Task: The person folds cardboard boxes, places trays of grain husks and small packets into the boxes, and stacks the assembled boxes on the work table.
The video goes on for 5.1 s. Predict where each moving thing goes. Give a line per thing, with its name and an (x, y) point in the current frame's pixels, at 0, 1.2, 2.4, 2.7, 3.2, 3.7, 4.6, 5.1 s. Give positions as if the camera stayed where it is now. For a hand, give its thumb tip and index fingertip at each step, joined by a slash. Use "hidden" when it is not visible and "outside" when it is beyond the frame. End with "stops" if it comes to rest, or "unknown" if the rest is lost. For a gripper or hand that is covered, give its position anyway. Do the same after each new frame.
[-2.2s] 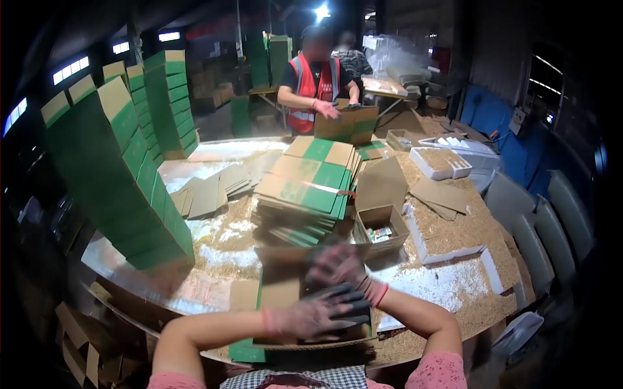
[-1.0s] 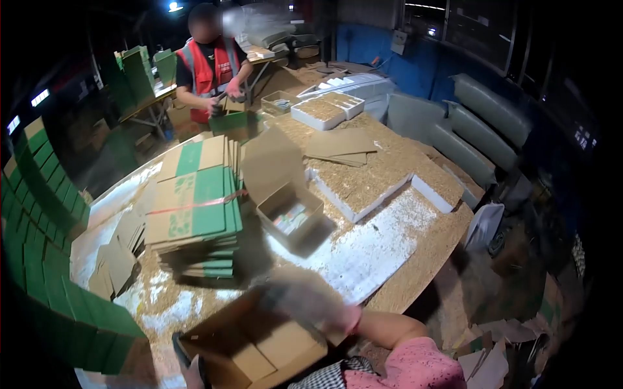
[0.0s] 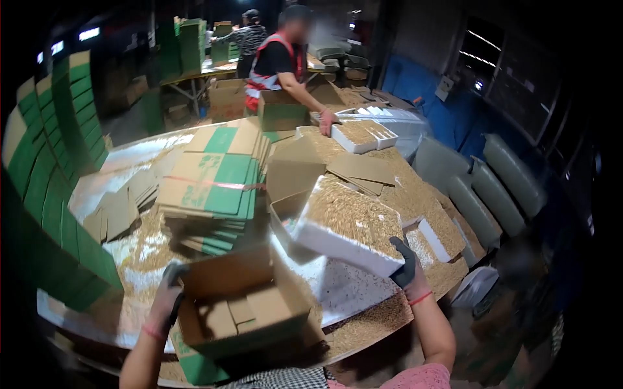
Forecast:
green and brown cardboard box: (243, 303) (214, 296) (221, 317) (226, 305) (215, 322) (209, 332) hidden hidden
tall stack of green boxes: (54, 243) (54, 243) (54, 243) (54, 243) (54, 243) (54, 243) (54, 243) (15, 218)
white foam tray of husks: (349, 226) (226, 305) hidden hidden hidden hidden hidden hidden
brown cardboard sheet: (294, 167) (290, 165) (211, 310) (228, 303) (207, 331) (215, 322) hidden hidden
small colourful packet: hidden hidden hidden (300, 220) (236, 335) (234, 342) hidden hidden
left hand: (181, 291)/(188, 276) (167, 306)/(157, 286) (200, 345)/(216, 341) (221, 336)/(226, 317) (138, 293)/(122, 269) (204, 339)/(167, 319) unknown
right hand: (389, 255)/(390, 237) (297, 173)/(305, 151) (296, 218)/(296, 217) (305, 213)/(304, 211) (242, 323)/(223, 320) (246, 305)/(244, 274) unknown

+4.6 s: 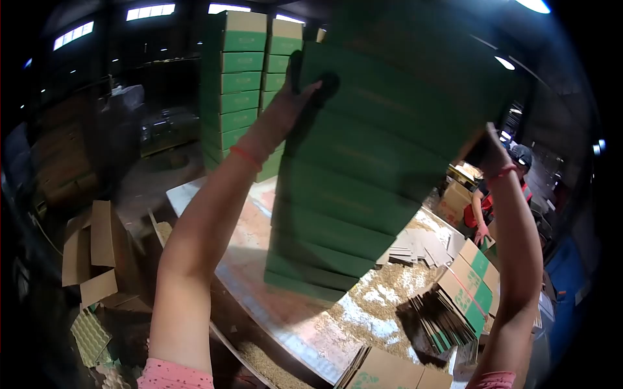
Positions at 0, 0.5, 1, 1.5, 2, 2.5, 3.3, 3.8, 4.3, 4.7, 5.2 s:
green and brown cardboard box: (404, 88) hidden hidden hidden hidden hidden (232, 58) stops
tall stack of green boxes: (346, 194) (348, 173) (291, 147) (206, 132) (199, 116) (210, 144) stops
green and brown cardboard box: (394, 374) (394, 374) (394, 374) (394, 374) (394, 374) (394, 374) (395, 377) (303, 209) (414, 232) (326, 269) (418, 342)
pile of flattened green and brown boxes: (389, 377) (389, 377) (389, 377) (389, 377) (389, 377) (389, 377) (389, 377) (389, 377) (389, 377) outside outside
loose pile of cardboard sheets: (419, 245) (419, 245) (419, 245) (419, 245) (419, 245) (419, 245) (419, 245) (419, 245) (378, 233) (416, 249) (416, 249)
left hand: (314, 103)/(310, 72) (331, 36)/(335, 50) (195, 57)/(202, 57) (173, 93)/(175, 91) (171, 97)/(175, 93) (229, 171)/(227, 154) (346, 335)/(340, 317) (325, 373)/(322, 371) (329, 377)/(329, 380) outside outside
right hand: (477, 109)/(458, 111) (360, 299)/(374, 270) (247, 258)/(254, 249) (184, 201)/(210, 204) (180, 190)/(203, 190) (279, 306)/(293, 300) outside (290, 232)/(294, 233) (407, 262)/(410, 262) (323, 302)/(326, 300) (408, 363)/(408, 356)

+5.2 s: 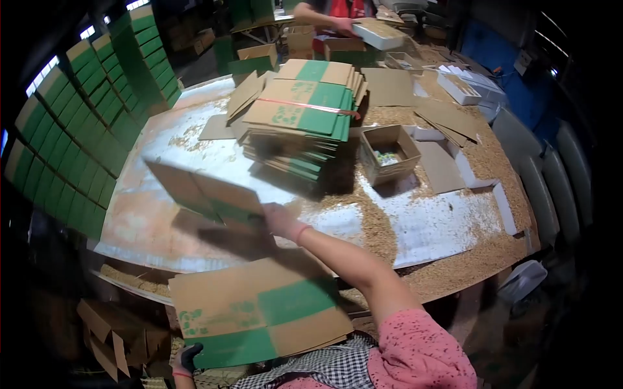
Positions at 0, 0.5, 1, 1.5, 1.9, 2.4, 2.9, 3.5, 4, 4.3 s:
green and brown cardboard box: (209, 196) (348, 209) (349, 200) (448, 191) (466, 190) (446, 221) (428, 217) (419, 221) (428, 216) (406, 216)
pile of flattened green and brown boxes: (261, 311) (266, 296) (398, 247) stops
left hand: (195, 344)/(199, 344) (193, 326)/(196, 316) (275, 266)/(252, 241) (369, 219)/(373, 180) (361, 165)/(349, 151) (461, 250)/(468, 231) (398, 211)/(398, 163) (371, 200)/(355, 181) (395, 198)/(378, 182) (359, 207)/(361, 189)
right hand: (252, 219)/(254, 211) (401, 249)/(399, 233) (434, 222)/(429, 208) (458, 190)/(481, 149) (499, 209)/(492, 205) (445, 155)/(450, 123) (452, 263)/(453, 232) (532, 204)/(540, 209) (527, 215)/(532, 219) (533, 218)/(529, 206)

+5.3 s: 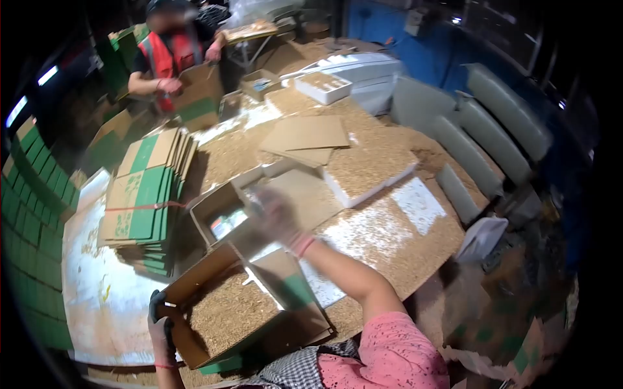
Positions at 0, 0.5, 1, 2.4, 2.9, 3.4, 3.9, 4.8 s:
brown cardboard sheet: (307, 197) (293, 186) (300, 176) (202, 337) (227, 323) (130, 357) (124, 330) (124, 330)
green and brown cardboard box: (224, 311) (221, 311) (221, 311) (221, 311) (224, 317) (130, 353) (130, 323) (130, 323)
green and brown cardboard box: hidden hidden hidden hidden hidden (209, 320) (231, 321) (258, 298)
small brown carton of packets: (222, 216) (226, 214) (227, 211) (225, 228) stops
left hand: (169, 318)/(161, 296) (220, 217)/(228, 208) (208, 215)/(216, 203) (150, 340)/(140, 324) (212, 338)/(178, 324) (134, 371)/(126, 371) (151, 372)/(151, 366) (220, 335)/(197, 307)
right hand: (250, 214)/(251, 200) (296, 210)/(294, 186) (310, 200)/(306, 184) (224, 333)/(203, 318) (256, 285)/(256, 264) (132, 340)/(135, 323) (255, 262)/(265, 248) (290, 263)/(282, 229)

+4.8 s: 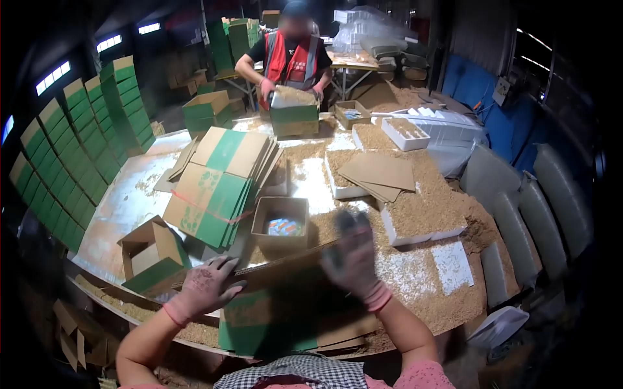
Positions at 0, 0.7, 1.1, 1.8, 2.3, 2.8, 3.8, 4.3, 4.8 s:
white foam tray of husks: (409, 222) (409, 222) (409, 222) (409, 222) (405, 219) (377, 232) (273, 297) stops
brown cardboard sheet: (380, 170) (380, 170) (380, 170) (380, 170) (380, 170) (380, 170) (378, 168) (364, 178) (384, 188)
green and brown cardboard box: (287, 272) (304, 304) (293, 302) (269, 294) (282, 288) (292, 284) (268, 287) stops
left hand: (240, 287)/(235, 257) (338, 337)/(356, 319) (309, 305)/(306, 262) (216, 276)/(216, 269) (234, 275)/(219, 259) (239, 271)/(244, 256) (201, 241)/(203, 228) (290, 231)/(280, 213) (271, 213)/(266, 218)
right hand: (327, 252)/(333, 221) (321, 228)/(330, 200) (342, 269)/(347, 248) (235, 337)/(225, 325) (398, 233)/(416, 235) (422, 260)/(419, 249) (357, 190)/(362, 173) (382, 190)/(377, 181) (412, 206)/(410, 192)

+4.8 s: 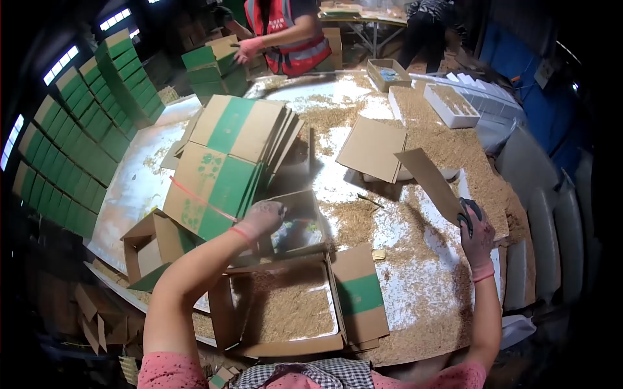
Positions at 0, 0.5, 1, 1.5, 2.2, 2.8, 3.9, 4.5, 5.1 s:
brown cardboard sheet: (431, 185) (261, 305) (274, 326) (253, 302) (136, 250) hidden hidden hidden hidden
small colourful packet: hidden (173, 191) (262, 321) (248, 321) (125, 265) (125, 261) (125, 261) (125, 261) hidden
green and brown cardboard box: (277, 306) (277, 306) (277, 306) (265, 306) (153, 245) (152, 240) stops
green and brown cardboard box: hidden hidden hidden hidden (218, 311) (265, 319) outside (273, 363) (293, 328)
left hand: (286, 210)/(279, 214) (183, 196)/(174, 186) (180, 299)/(181, 281) (240, 315)/(214, 280) (152, 288)/(143, 280) (242, 295)/(220, 278) (319, 387)/(347, 379) (260, 336)/(244, 287) (226, 311)/(228, 298)
right hand: (464, 222)/(466, 204) (294, 338)/(277, 335) (350, 292)/(341, 272) (305, 306)/(314, 291) (151, 234)/(161, 228) (360, 276)/(376, 264) (288, 319)/(284, 307) (348, 338)/(344, 318) (374, 288)/(377, 270)

